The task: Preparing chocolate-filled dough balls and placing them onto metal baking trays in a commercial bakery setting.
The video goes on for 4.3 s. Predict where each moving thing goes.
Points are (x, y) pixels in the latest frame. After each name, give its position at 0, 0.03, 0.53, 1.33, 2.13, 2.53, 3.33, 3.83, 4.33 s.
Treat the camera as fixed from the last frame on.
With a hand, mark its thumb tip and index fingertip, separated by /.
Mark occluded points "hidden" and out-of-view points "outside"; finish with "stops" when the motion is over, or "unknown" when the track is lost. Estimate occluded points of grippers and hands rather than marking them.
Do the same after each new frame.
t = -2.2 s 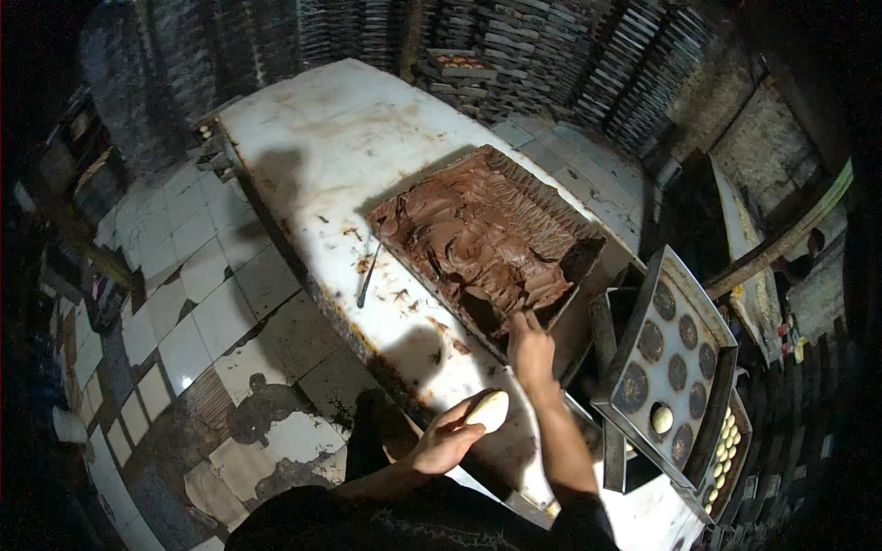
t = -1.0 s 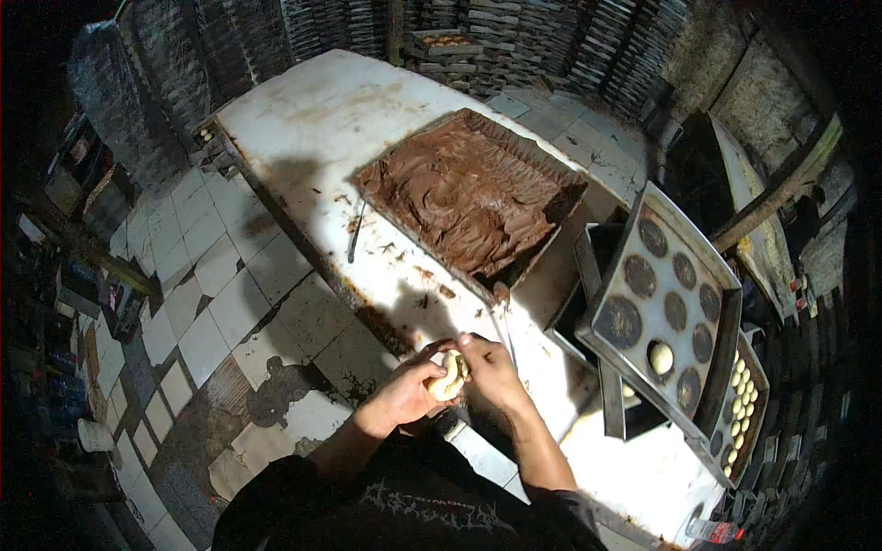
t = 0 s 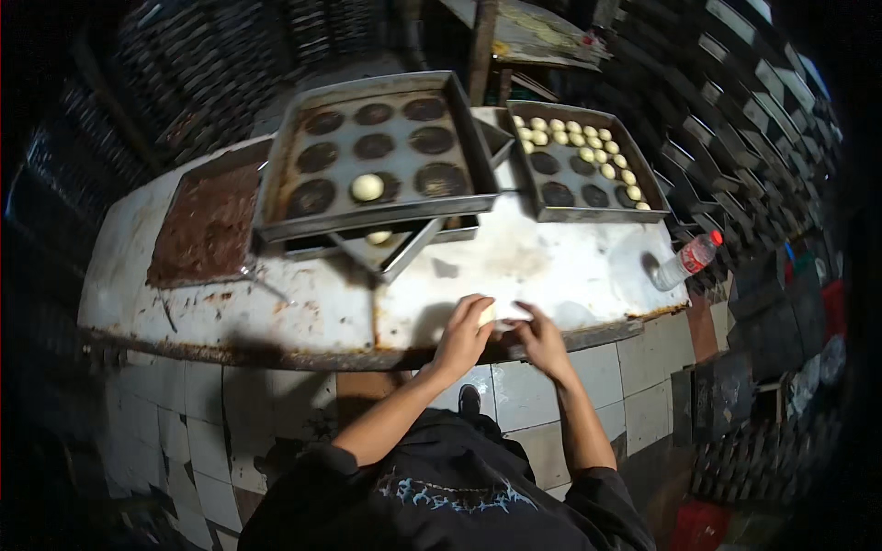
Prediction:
metal spoon: (269, 287) (269, 287) (269, 287) (269, 287) (269, 287) (269, 287) (262, 262) (227, 257) (281, 267)
pale dough ball: (485, 314) (501, 309) (534, 271) (459, 167) stops
pale dough ball: (642, 207) (642, 207) (642, 207) (642, 207) (642, 207) (623, 225) (258, 353) (234, 317) (210, 275)
left hand: (490, 321)/(492, 299) (500, 322)/(503, 297) (397, 351)/(395, 330) (415, 368)/(426, 359) (472, 406)/(467, 401) (421, 460)/(429, 453) (246, 359)/(242, 345) (215, 310)/(228, 303) (193, 282)/(201, 263)
right hand: (520, 322)/(511, 314) (532, 313)/(525, 305) (520, 277)/(524, 281) (466, 152)/(483, 145) (651, 211)/(655, 209) (635, 222)/(619, 203) (276, 271)/(280, 266) (235, 255)/(243, 258) (287, 287)/(287, 273)

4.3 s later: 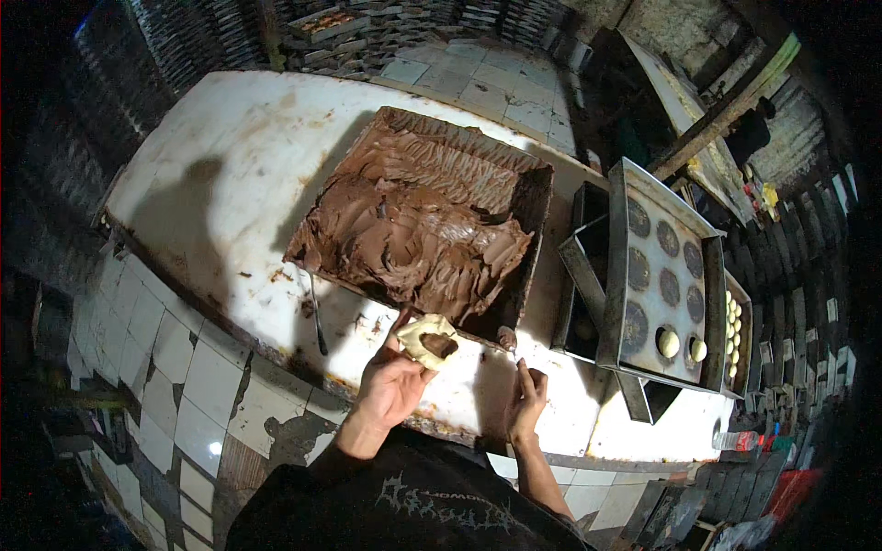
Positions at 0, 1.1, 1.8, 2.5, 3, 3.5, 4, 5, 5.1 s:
metal spoon: (514, 353) (524, 377) (524, 377) (524, 377) (524, 377) (524, 377) (524, 377) (445, 323) (458, 334)
pale dough ball: (429, 340) (606, 458) (663, 429) (688, 393) (636, 329) stops
pale dough ball: (734, 372) (734, 372) (734, 372) (734, 372) (734, 372) (720, 366) (584, 527) (427, 380) (406, 364)
left hand: (417, 359)/(419, 316) (613, 460)/(609, 444) (563, 481)/(557, 461) (586, 464)/(597, 448) (607, 481)/(626, 465) (649, 455)/(652, 445) (584, 525)/(575, 503) (418, 385)/(423, 371) (391, 371)/(403, 359)
right hand: (511, 376)/(519, 363) (602, 493)/(606, 481) (662, 422)/(662, 421) (689, 395)/(688, 377) (725, 373)/(728, 371) (718, 374)/(720, 371) (604, 541)/(605, 536) (473, 333)/(468, 330) (478, 345)/(473, 340)

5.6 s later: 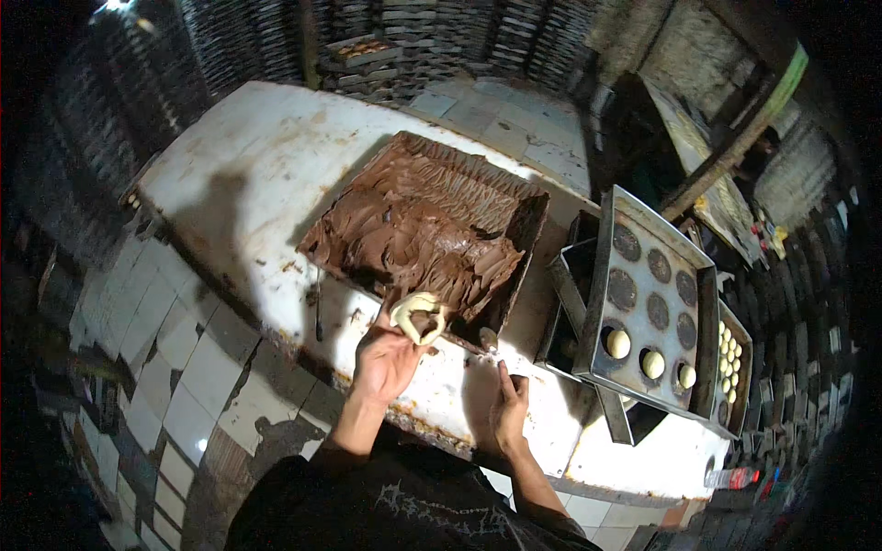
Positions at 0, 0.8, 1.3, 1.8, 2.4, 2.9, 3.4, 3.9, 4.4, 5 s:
metal spoon: (495, 355) (494, 371) (494, 371) (494, 371) (494, 371) (494, 371) (494, 371) (494, 371) (493, 346) (440, 319)
pale dough ball: (419, 317) (503, 486) (618, 469) (643, 477) (694, 430) (660, 306) stops
pale dough ball: (707, 342) (707, 342) (707, 342) (707, 342) hidden hidden (711, 341) outside (457, 490) (404, 328)
left hand: (405, 339)/(405, 292) (499, 479)/(507, 461) (622, 469)/(624, 456) (591, 460)/(587, 448) (549, 473)/(555, 457) (547, 476)/(552, 456) (603, 493)/(600, 479) (534, 550)/(538, 540) (464, 490)/(448, 469) (412, 338)/(409, 331)
right hand: (496, 381)/(498, 367) (514, 497)/(518, 487) (610, 502)/(620, 490) (638, 474)/(638, 471) (684, 439)/(682, 423) (708, 310)/(711, 294) (708, 333)/(709, 337) outside (494, 365)/(499, 359) (459, 328)/(457, 327)

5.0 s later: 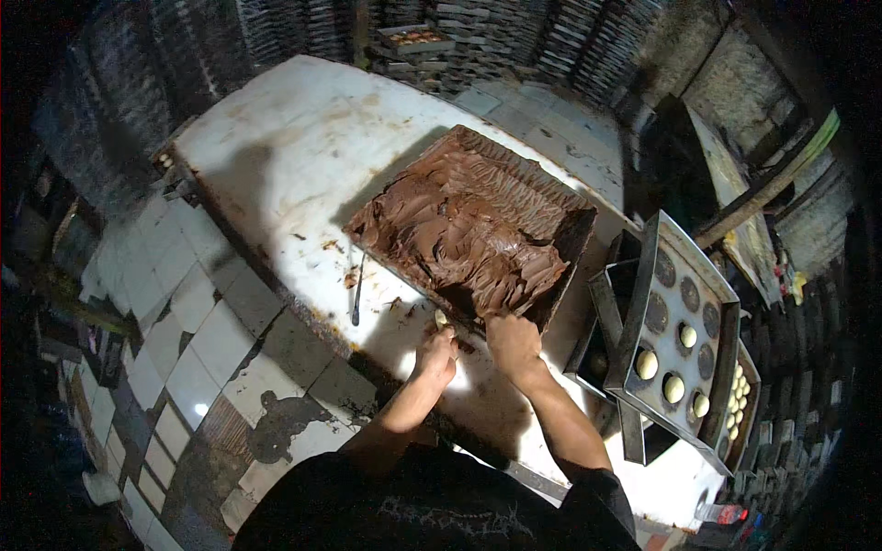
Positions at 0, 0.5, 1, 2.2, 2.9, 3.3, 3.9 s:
metal spoon: (482, 318) (476, 371) (506, 365) stops
pale dough ball: (442, 322) (445, 339) (470, 432) (620, 548) (639, 521) (656, 523) (658, 495)
left hand: (447, 333)/(445, 326) (432, 351)/(440, 331) (473, 440)/(473, 410) (604, 540)/(614, 534) (637, 519)/(645, 508) (649, 526)/(673, 499) (589, 492)/(582, 479)
right hand: (500, 330)/(498, 329) (490, 396)/(495, 376) (500, 398)/(485, 402) outside (635, 534)/(646, 526) (653, 532)/(661, 524) (650, 489)/(652, 489)

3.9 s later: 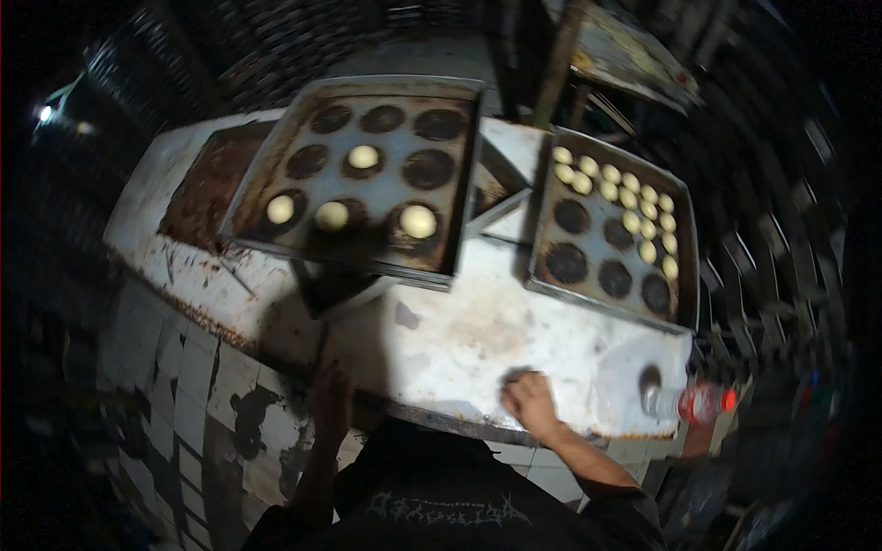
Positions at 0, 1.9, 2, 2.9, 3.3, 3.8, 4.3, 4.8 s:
metal spoon: (237, 277) (237, 277) (237, 277) (235, 260) (219, 242) (221, 267) (242, 275) (242, 275)
pale dough ball: (520, 390) (431, 162) stops
pale dough ball: (648, 252) (333, 412) (311, 417) (244, 314) (205, 286) (192, 254) (216, 323) (246, 384)
left hand: (351, 383)/(338, 367) (324, 400)/(346, 396) (307, 407)/(325, 400) (247, 322)/(245, 313) (190, 291)/(201, 278) (179, 256)/(190, 249) (217, 321)/(224, 303) (246, 393)/(258, 378)
right hand: (504, 381)/(509, 381) (346, 457)/(338, 441) (328, 466)/(322, 453) (245, 283)/(246, 266) (224, 244)/(231, 242) (233, 284)/(228, 275) (212, 300)/(221, 306) (245, 391)/(247, 379)

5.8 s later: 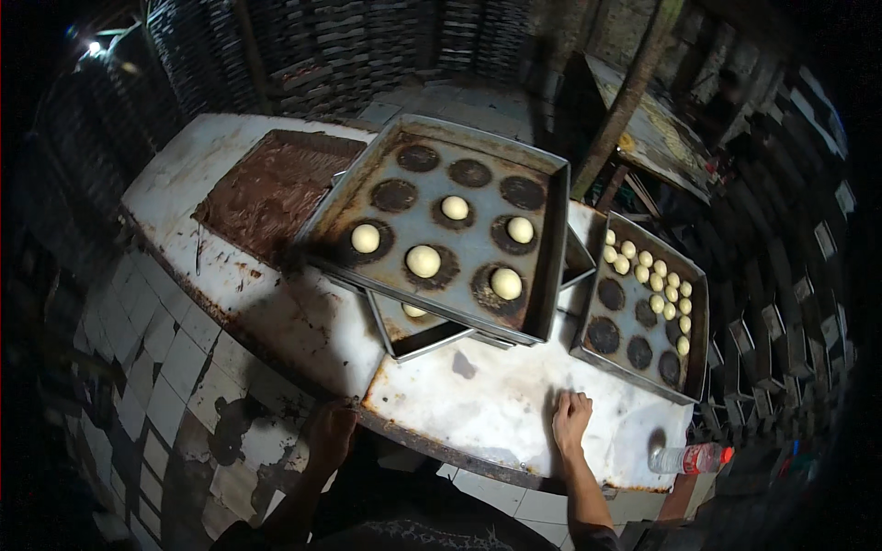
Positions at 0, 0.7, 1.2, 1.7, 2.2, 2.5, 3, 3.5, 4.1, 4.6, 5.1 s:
metal spoon: (295, 294) (295, 294) (295, 294) (295, 294) (295, 294) (295, 294) (295, 294) (295, 294) (278, 242) (260, 273) (297, 272)
pale dough ball: (571, 405) (396, 194) stops
pale dough ball: (622, 264) hidden hidden (613, 285) (589, 320) (558, 360) (723, 445) (301, 374) (271, 303) (241, 281) (218, 308)
pale dough ball: (609, 253) (609, 253) (609, 253) (609, 253) (580, 313) (548, 369) (502, 364) (502, 364) hidden hidden hidden
left hand: (360, 418)/(356, 408) (298, 367)/(298, 339) (312, 397)/(341, 390) (351, 446)/(367, 422) (409, 416)/(450, 433) (517, 329)/(572, 352) (537, 410)/(553, 391) (304, 385)/(320, 369) (250, 304)/(258, 289) (223, 286)/(237, 277) (220, 321)/(228, 304)
right hand: (558, 404)/(557, 409) (399, 199)/(399, 188) (593, 225)/(595, 224) (611, 283)/(615, 286) (390, 463)/(395, 457) (538, 398)/(554, 396) (722, 469)/(734, 449) (302, 379)/(304, 361) (285, 258)/(286, 255) (267, 282)/(265, 275) (301, 290)/(302, 277)

